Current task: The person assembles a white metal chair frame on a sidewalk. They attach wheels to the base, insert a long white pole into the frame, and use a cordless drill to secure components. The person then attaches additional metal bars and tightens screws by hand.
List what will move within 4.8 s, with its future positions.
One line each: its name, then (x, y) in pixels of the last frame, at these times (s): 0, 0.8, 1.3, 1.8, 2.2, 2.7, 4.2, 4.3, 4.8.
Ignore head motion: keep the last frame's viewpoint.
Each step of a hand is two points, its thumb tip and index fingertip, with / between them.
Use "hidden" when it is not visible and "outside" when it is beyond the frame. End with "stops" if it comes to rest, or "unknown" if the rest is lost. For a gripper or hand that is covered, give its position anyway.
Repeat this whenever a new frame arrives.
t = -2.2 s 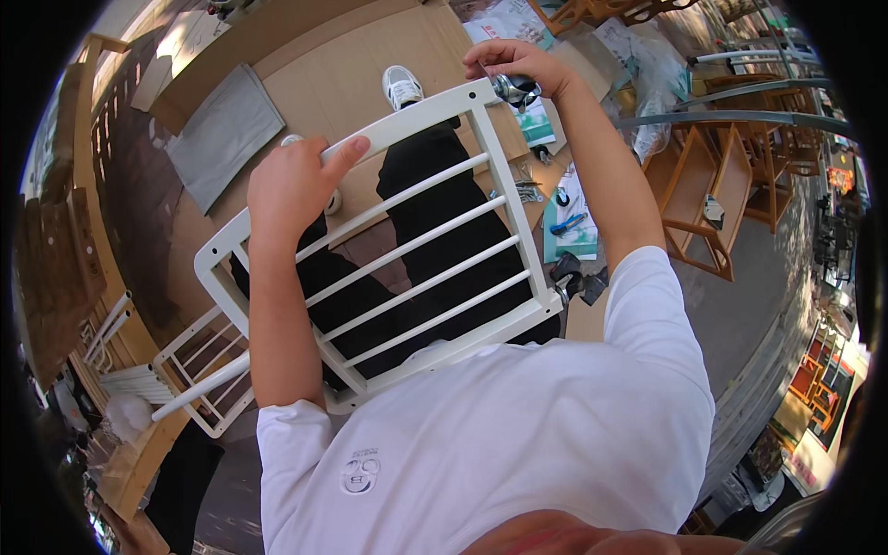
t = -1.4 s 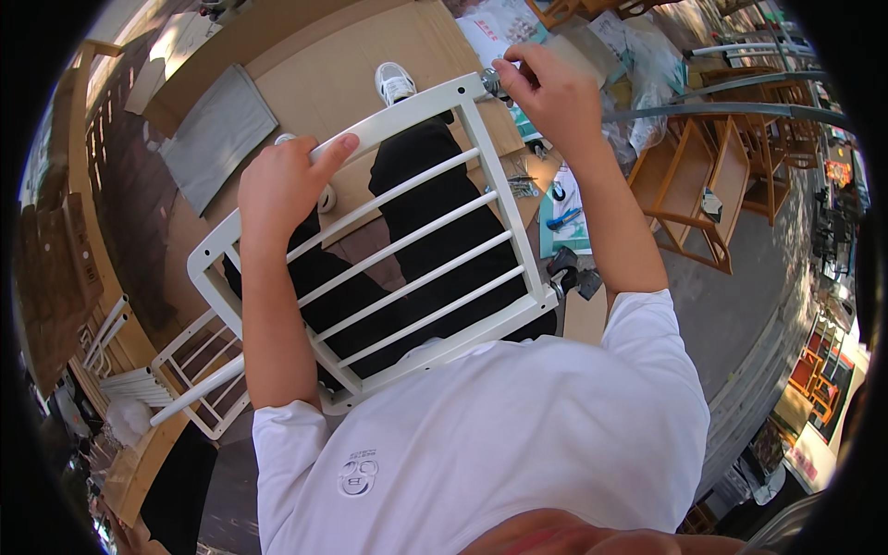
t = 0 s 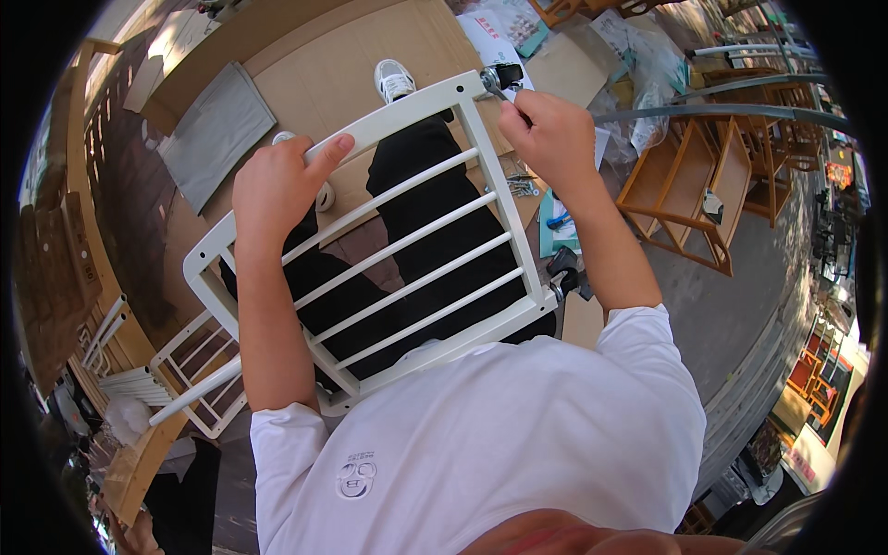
small metal wrench: (511, 103) (473, 63) (496, 100) (500, 57) (487, 47) hidden hidden (499, 113) (489, 55)
right hand: (509, 106)/(523, 119) (469, 61)/(454, 60) (490, 116)/(502, 130) (491, 62)/(498, 53) (482, 62)/(474, 45) (476, 85)/(459, 80) (474, 112)/(472, 110) (482, 120)/(480, 124) (481, 52)/(493, 53)

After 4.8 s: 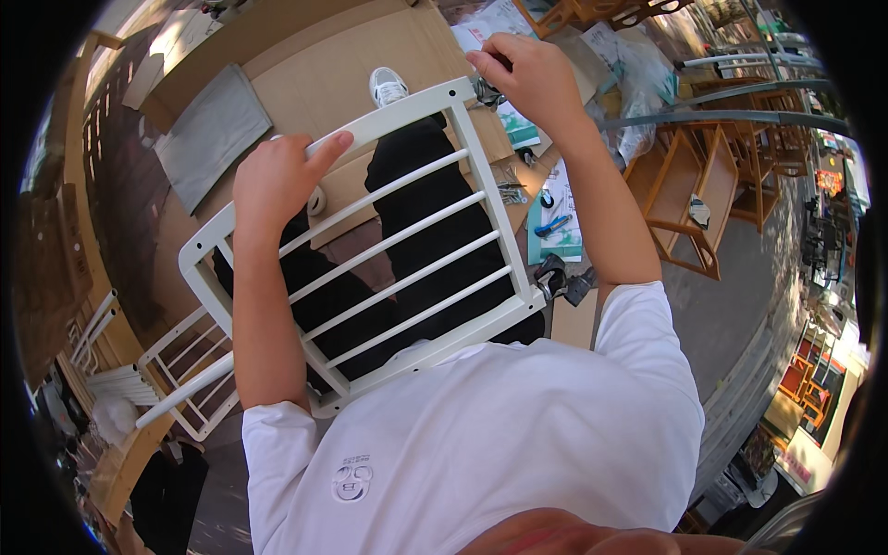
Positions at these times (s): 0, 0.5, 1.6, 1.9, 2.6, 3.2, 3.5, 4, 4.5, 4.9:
small metal wrench: (481, 61) hidden (467, 69) (491, 107) (488, 97) (469, 66) (468, 74) (487, 114) (501, 147) (523, 110)
left hand: (347, 136)/(303, 172) (347, 136)/(305, 172) (355, 135)/(314, 171) (352, 137)/(309, 172) (351, 135)/(309, 170) (354, 135)/(313, 175) (358, 136)/(314, 171) (367, 138)/(322, 170) (376, 135)/(324, 171) (354, 131)/(310, 162)
right hand: (474, 58)/(486, 60) (457, 90)/(445, 86) (453, 55)/(441, 60) (481, 106)/(468, 101) (491, 98)/(506, 100) (453, 62)/(457, 63) (466, 74)/(450, 71) (463, 107)/(458, 99) (498, 155)/(485, 166) (540, 113)/(533, 114)

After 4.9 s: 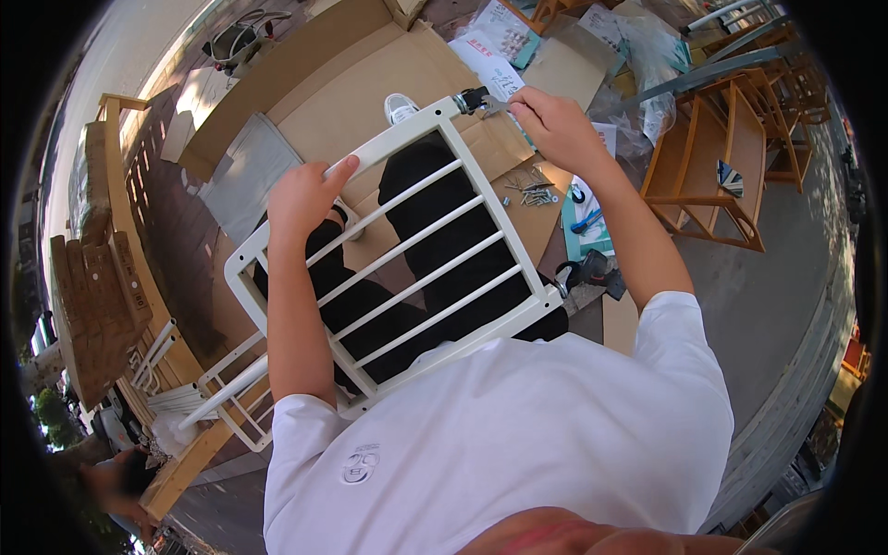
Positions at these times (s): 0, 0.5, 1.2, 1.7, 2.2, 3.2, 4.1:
white slatted frame with casters and pole: (395, 253) (413, 248) (354, 275) (339, 313) (341, 308) (338, 313) (442, 287)
small metal wrench: (501, 107) hidden hidden hidden hidden hidden (568, 273)
left hand: (355, 158)/(327, 190) (351, 157)/(325, 189) (359, 161)/(334, 194) (373, 157)/(345, 183) (374, 151)/(348, 179) (370, 150)/(345, 175) (332, 159)/(312, 193)
right hand: (516, 106)/(513, 109) (463, 119)/(468, 110) (459, 113)/(461, 106) (475, 98)/(474, 92) (473, 96)/(471, 89) (463, 94)/(457, 87) (566, 263)/(561, 264)

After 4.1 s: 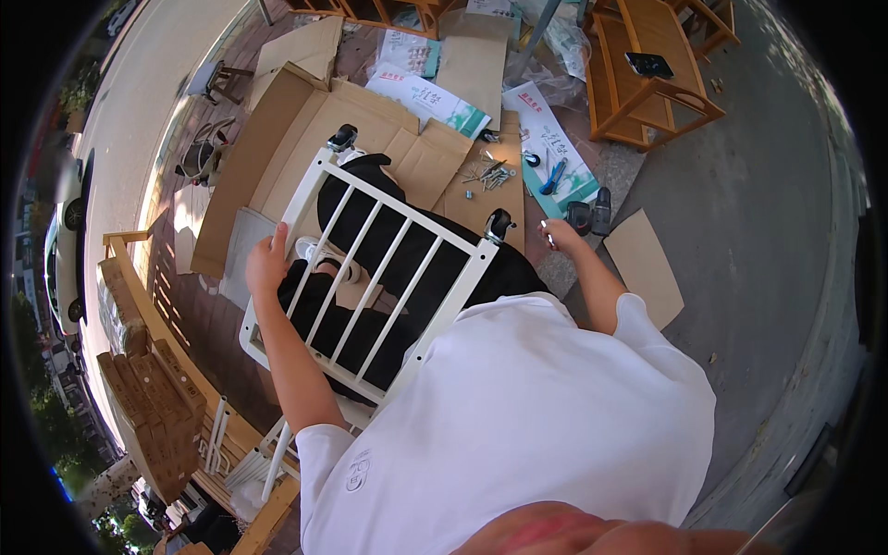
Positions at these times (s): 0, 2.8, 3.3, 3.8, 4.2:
white slatted frame with casters and pole: (372, 277) (255, 403) (255, 403) (255, 403) (355, 283)
left hand: (283, 222)/(284, 253) outside outside unknown

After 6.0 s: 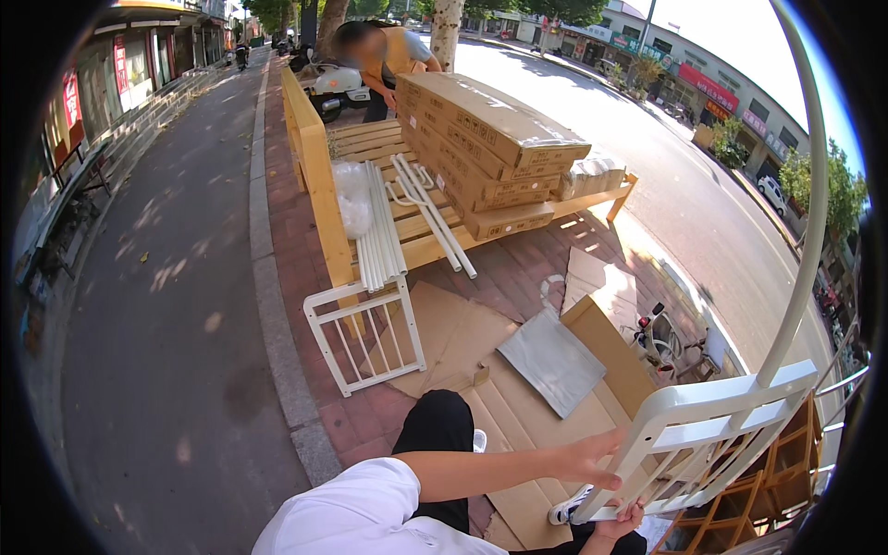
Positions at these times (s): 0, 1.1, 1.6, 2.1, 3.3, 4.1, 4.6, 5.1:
white slatted frame with casters and pole: (687, 458) (621, 181) (549, 136) (531, 129) stops
white slatted frame without casters: (365, 333) (365, 333) (365, 333) (365, 333) (386, 357) (423, 387) stops
left hand: (615, 485)/(642, 435) (572, 203)/(568, 205) (489, 119)/(491, 125) (453, 135)/(458, 144) (346, 363)/(340, 351) (414, 352)/(407, 350) (402, 267)/(403, 254) (400, 243)/(395, 232)
right hand: (637, 504)/(640, 503) (546, 526)/(549, 514) (530, 526)/(531, 517) (537, 516)/(533, 514) (513, 505)/(516, 508) (442, 384)/(438, 372) (440, 392)/(434, 380) (442, 391)/(437, 379)

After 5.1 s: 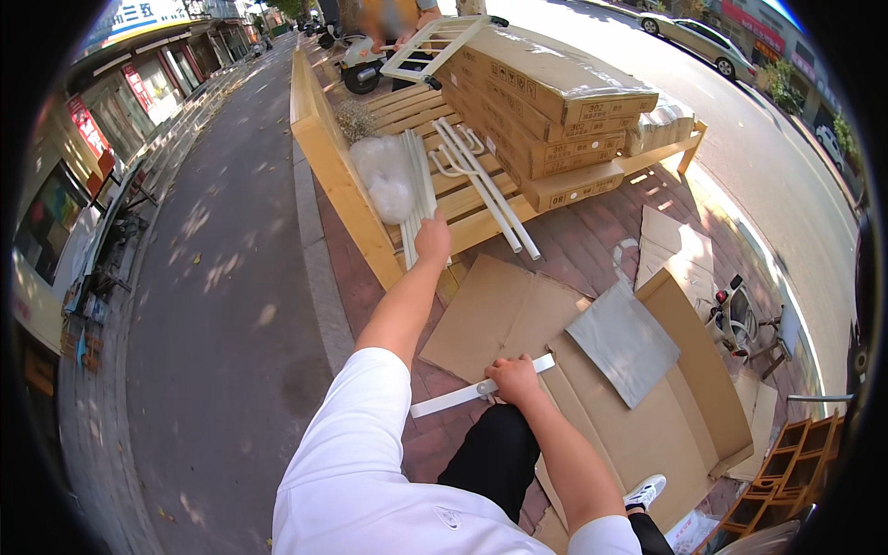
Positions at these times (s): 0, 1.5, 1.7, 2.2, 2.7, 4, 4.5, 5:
white slatted frame without casters: (479, 390) (606, 451) (633, 480) (625, 507) (597, 490) (588, 492) (598, 505) (602, 501)
long white pole: (427, 191) (613, 388) (668, 436) (580, 377) (584, 374) (706, 418) (716, 411) (637, 307)
left hand: (441, 226)/(435, 213) (630, 487)/(617, 438) (661, 536)/(679, 463) (629, 464)/(619, 432) (603, 465)/(602, 437) (642, 470)/(648, 460) (586, 477)/(593, 451) (608, 470)/(593, 459)
right hand: (497, 391)/(491, 379) (640, 456)/(654, 444) (661, 488)/(677, 476) (647, 498)/(661, 484) (613, 480)/(622, 466) (614, 482)/(628, 460) (622, 493)/(635, 479) outside

